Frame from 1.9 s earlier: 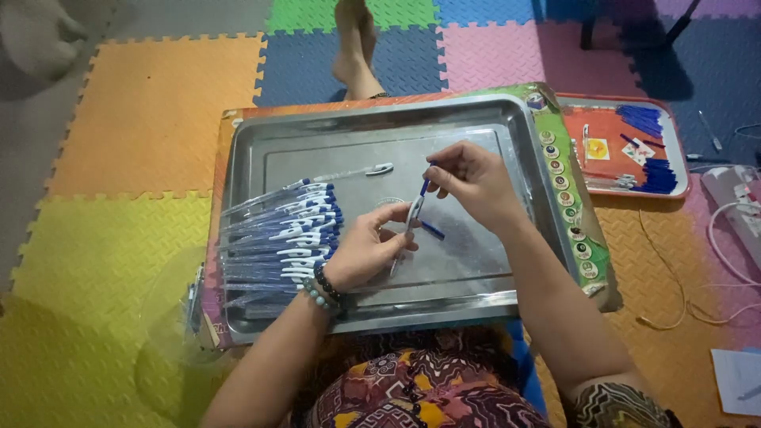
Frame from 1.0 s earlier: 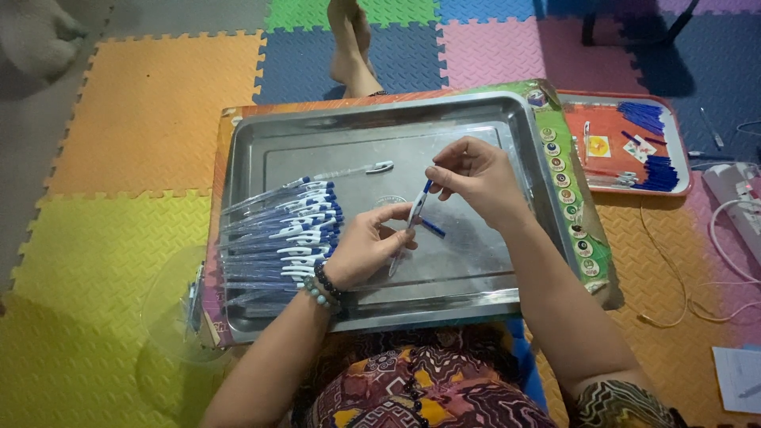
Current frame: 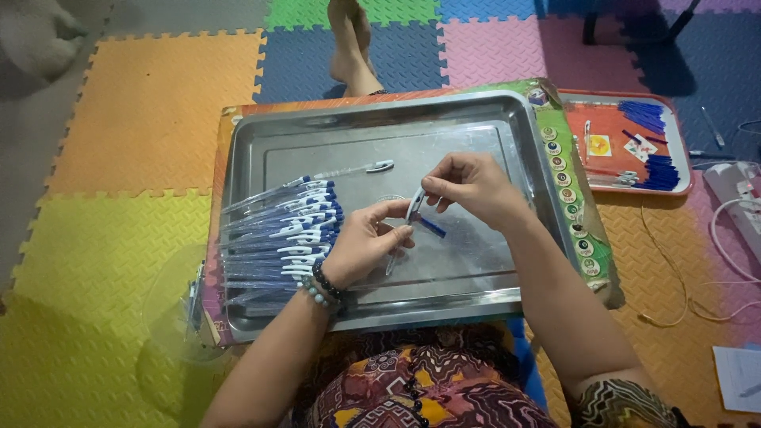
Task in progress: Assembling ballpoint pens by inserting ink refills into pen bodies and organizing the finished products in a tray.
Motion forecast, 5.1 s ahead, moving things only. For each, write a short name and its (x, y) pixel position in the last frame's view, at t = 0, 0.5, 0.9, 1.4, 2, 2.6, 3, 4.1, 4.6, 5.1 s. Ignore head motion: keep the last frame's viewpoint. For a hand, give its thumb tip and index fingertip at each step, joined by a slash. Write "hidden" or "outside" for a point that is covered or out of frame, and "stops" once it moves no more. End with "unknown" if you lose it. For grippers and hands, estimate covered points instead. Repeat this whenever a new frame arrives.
clear pen barrel with white clip: (405, 226) (406, 229) (339, 167) (276, 177) (255, 173) (264, 188) (293, 186) (263, 187) stops
clear pen barrel with white clip: (356, 171) (356, 171) (356, 171) (356, 171) (356, 171) (356, 171) (356, 171) (471, 253) (475, 254) (456, 247)
left hand: (408, 231)/(413, 202) (410, 233)/(415, 205) (321, 198)/(344, 161) (274, 173)/(290, 166) (257, 177)/(284, 164) (268, 187)/(291, 177) (296, 173)/(317, 165) (459, 264)/(475, 239) (460, 273)/(481, 251) (464, 259)/(476, 241)
right hand: (426, 184)/(428, 183) (425, 186)/(426, 184) (432, 183)/(433, 173) (580, 139)/(588, 125) (595, 207)/(594, 206) (605, 182)/(600, 182) (530, 275)/(543, 272) (523, 222)/(528, 208) (527, 234)/(530, 217) (648, 144)/(656, 132)

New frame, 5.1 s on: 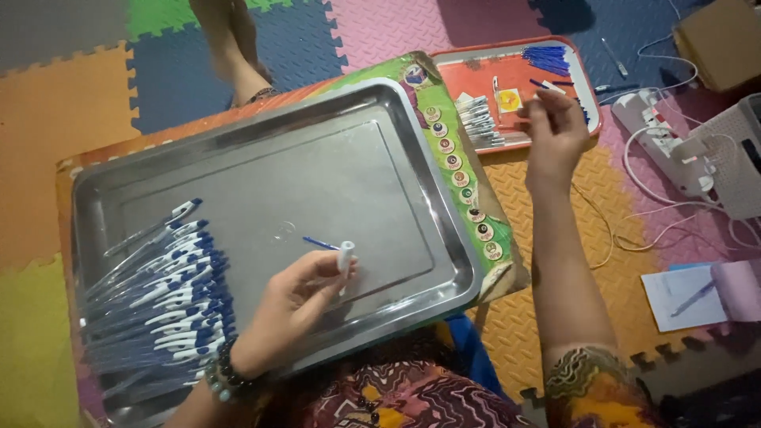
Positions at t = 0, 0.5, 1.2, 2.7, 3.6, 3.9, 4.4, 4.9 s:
clear pen barrel with white clip: (344, 269) (336, 259) (311, 254) (285, 249) (173, 223) (186, 214) (195, 211) (240, 218)
blue pen plunger: (321, 243) (321, 243) (321, 243) (297, 267) (168, 218) (183, 208) (194, 214) (242, 224)
orange tray with white rim: (516, 96) (516, 96) (524, 104) (482, 145) (295, 236) (290, 237) (230, 248) (230, 248)
left hand: (345, 286)/(356, 262) (334, 280)/(342, 254) (317, 271)/(322, 241) (285, 272)/(281, 247) (165, 228)/(190, 226) (182, 220)/(203, 220) (195, 223)/(202, 222) (245, 231)/(250, 227)
right hand: (533, 106)/(538, 92) (486, 158)/(479, 158) (530, 158)/(513, 165) (623, 171)/(619, 154) (458, 181)/(459, 176) (460, 195)/(449, 187) (411, 196)/(409, 184) (318, 169)/(311, 150)

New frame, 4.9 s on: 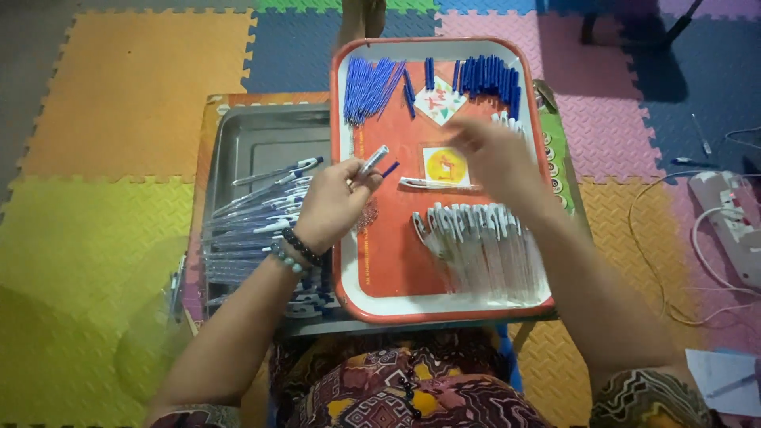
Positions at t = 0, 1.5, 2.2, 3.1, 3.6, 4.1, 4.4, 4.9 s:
clear pen barrel with white clip: (364, 170) (365, 178) (353, 180) (363, 181) (349, 141) (349, 163) (346, 169) (365, 184)
blue pen plunger: (389, 170) (389, 181) (411, 247) (403, 278) stops
bunch of blue ink refills: (371, 88) (371, 88) (371, 88) (371, 88) (371, 88) (371, 88) (381, 59) (391, 122)
blue pen plunger: (410, 102) (410, 102) (410, 102) (410, 102) (409, 88) (425, 105) (435, 116) (435, 116)
left hand: (377, 179)/(379, 178) (379, 191)/(378, 191) (343, 162)/(368, 156) (354, 175)/(374, 161) (349, 153)/(357, 120) (348, 165)/(352, 143) (345, 170)/(349, 149) (364, 184)/(363, 168)
right hand: (450, 146)/(447, 128) (447, 171)/(445, 160) (411, 246)/(407, 234) (468, 117)/(468, 111) (417, 89)/(427, 87) (409, 89)/(396, 77) (349, 77)/(353, 63) (393, 132)/(387, 105)

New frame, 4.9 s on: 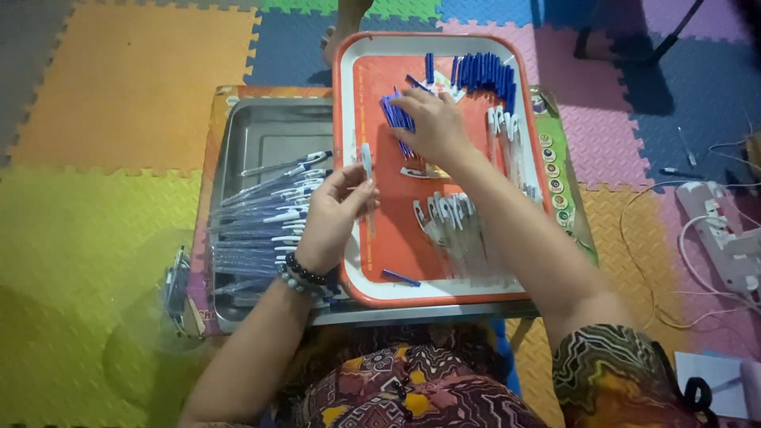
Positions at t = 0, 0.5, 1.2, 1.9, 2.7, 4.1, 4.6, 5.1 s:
clear pen barrel with white clip: (369, 184) (398, 209) (404, 214) (394, 196) (412, 225) (412, 232) (409, 234) (410, 240)
blue pen plunger: (401, 278) (401, 278) (401, 278) (398, 266) (451, 173) (436, 183) hidden hidden
bunch of blue ink refills: (401, 122) (417, 124) stops
thin blue ink refill: hidden (429, 120) (437, 134) (394, 215) (406, 241) (405, 253) (401, 254) (400, 259)
left hand: (368, 184)/(366, 168) (398, 208)/(399, 183) (402, 213)/(408, 183) (393, 196)/(395, 166) (411, 223)/(421, 196) (407, 228)/(421, 209) stops
right hand: (395, 133)/(390, 105) (425, 123)/(431, 115) (440, 132)/(461, 85) (394, 276)/(406, 262) (463, 162)/(467, 144) (437, 177)/(434, 168) (433, 185)/(430, 182) (436, 193)/(434, 189)

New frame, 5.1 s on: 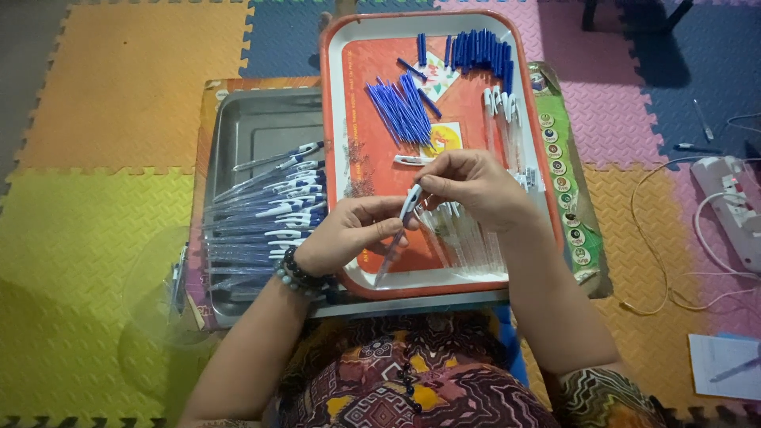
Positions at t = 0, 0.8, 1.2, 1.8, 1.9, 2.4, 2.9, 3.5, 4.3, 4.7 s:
clear pen barrel with white clip: (400, 229) (401, 237) (400, 234) (252, 128) (255, 138) (283, 147) (289, 149) (283, 145) stops
clear pen barrel with white clip: (414, 160) (414, 160) (414, 160) (414, 160) (414, 160) (414, 160) (426, 163) (378, 161) (366, 222) (400, 242)
left hand: (396, 223)/(411, 201) (401, 230)/(416, 208) (398, 227)/(413, 206) (243, 144)/(262, 129) (242, 142)/(257, 135) (267, 152)/(291, 141) (300, 152)/(301, 139) (271, 170)/(261, 141) (384, 213)/(389, 193) (399, 238)/(409, 217)
right hand: (425, 181)/(423, 177) (425, 188)/(434, 194) (425, 178)/(428, 184) (408, 254)/(405, 251) (407, 270)/(408, 263) (436, 184)/(429, 174) (453, 167)/(455, 163) (430, 181)/(432, 170) (419, 195)/(421, 176) (410, 195)/(415, 177)

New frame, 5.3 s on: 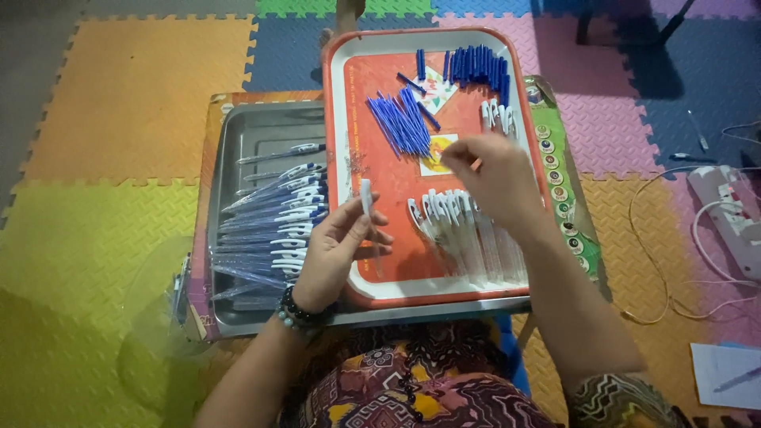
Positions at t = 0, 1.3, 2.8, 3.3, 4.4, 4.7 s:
clear pen barrel with white clip: (370, 221) (390, 236) (386, 235) (393, 238) stops
thin blue ink refill: hidden (408, 146) (391, 253) stops
blue pen plunger: (428, 117) (428, 117) (431, 113) (406, 172) (403, 194) (404, 193)
left hand: (365, 217)/(375, 194) (384, 231)/(395, 210) (385, 235)/(395, 214) stops
right hand: (448, 159)/(449, 154) (404, 164)/(404, 131) (432, 111)/(435, 96) (409, 167)/(411, 139) (407, 177)/(404, 167) (406, 175)/(408, 167)

